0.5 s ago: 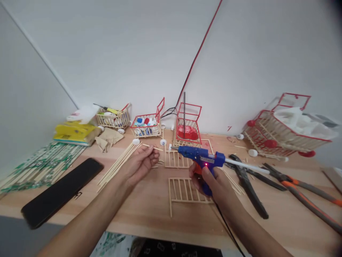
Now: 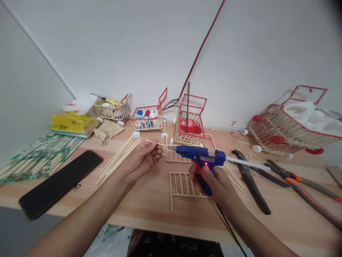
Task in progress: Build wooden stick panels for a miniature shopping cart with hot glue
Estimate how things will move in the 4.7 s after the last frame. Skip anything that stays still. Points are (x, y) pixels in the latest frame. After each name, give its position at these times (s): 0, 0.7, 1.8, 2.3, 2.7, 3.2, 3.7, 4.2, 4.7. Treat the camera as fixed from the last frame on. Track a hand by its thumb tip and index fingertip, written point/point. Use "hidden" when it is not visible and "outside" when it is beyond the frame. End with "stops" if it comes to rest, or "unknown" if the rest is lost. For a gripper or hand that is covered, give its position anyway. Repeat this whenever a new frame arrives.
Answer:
blue hot glue gun: (202, 158) (202, 160) (201, 162) (200, 162) (200, 162) (200, 162) (201, 163) (201, 164) (226, 161)
short wooden stick: (157, 143) (156, 144) (156, 146) (156, 146) (156, 146) (156, 146) (156, 146) (157, 146) (163, 155)
left hand: (160, 143)/(159, 145) (158, 144)/(158, 145) (157, 143)/(157, 148) (158, 143)/(157, 149) (158, 143)/(156, 149) (159, 143)/(156, 149) (158, 143)/(156, 149) (159, 143)/(156, 149) (168, 154)/(164, 158)
right hand: (201, 167)/(192, 178) (201, 168)/(192, 178) (199, 170)/(191, 181) (196, 171)/(193, 182) (196, 171)/(194, 182) (197, 171)/(196, 183) (197, 171)/(199, 185) (197, 173)/(196, 184) (225, 168)/(209, 175)

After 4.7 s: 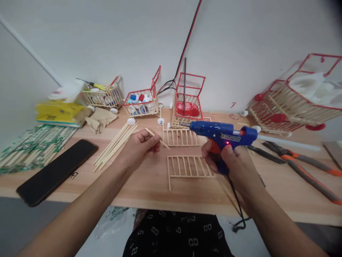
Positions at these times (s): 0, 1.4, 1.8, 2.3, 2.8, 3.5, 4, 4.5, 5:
blue hot glue gun: (223, 137) (227, 143) (227, 144) (227, 143) (227, 144) (227, 144) (225, 143) (226, 143) (320, 140)
short wooden stick: (158, 138) (168, 147) stops
left hand: (162, 137)/(159, 142) (171, 149)/(169, 150) stops
right hand: (223, 146)/(206, 156) (227, 149)/(214, 156) (227, 149)/(214, 158) (226, 149)/(212, 157) (226, 149)/(214, 158) (226, 149)/(212, 157) (224, 150)/(211, 155) (224, 149)/(212, 155) (296, 152)/(293, 145)

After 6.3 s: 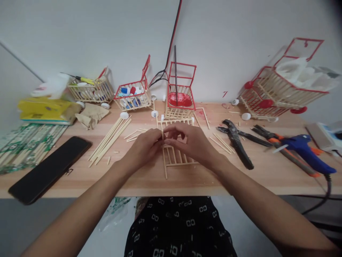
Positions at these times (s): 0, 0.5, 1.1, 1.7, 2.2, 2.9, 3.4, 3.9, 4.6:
left hand: (165, 140)/(162, 145) (165, 139)/(160, 145) (159, 165)/(166, 159) (160, 169)/(168, 160) (161, 171)/(169, 162) (162, 170)/(166, 164) (165, 177)/(167, 172) (165, 177)/(168, 167) (165, 175)/(169, 165)
right hand: (166, 140)/(165, 133) (163, 138)/(165, 137) (164, 141)/(168, 143) stops

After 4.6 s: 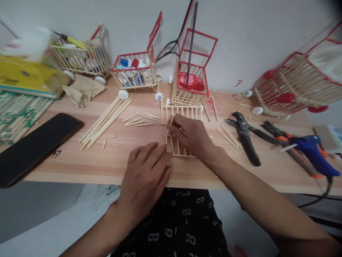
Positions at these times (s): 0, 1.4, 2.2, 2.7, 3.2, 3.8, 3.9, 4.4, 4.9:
left hand: (168, 166)/(173, 155) (168, 166)/(174, 155) (168, 166)/(173, 155) (168, 166)/(173, 155) (163, 132)/(165, 126) (169, 115)/(170, 117) stops

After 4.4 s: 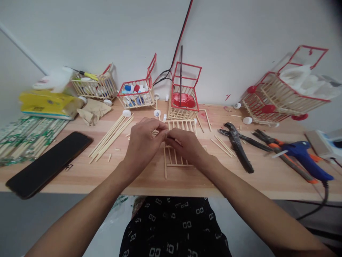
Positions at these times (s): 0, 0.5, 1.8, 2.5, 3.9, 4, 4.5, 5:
left hand: (167, 130)/(168, 133) (167, 131)/(168, 133) (167, 134)/(168, 137) (167, 134)/(168, 137) (166, 165)/(171, 161) stops

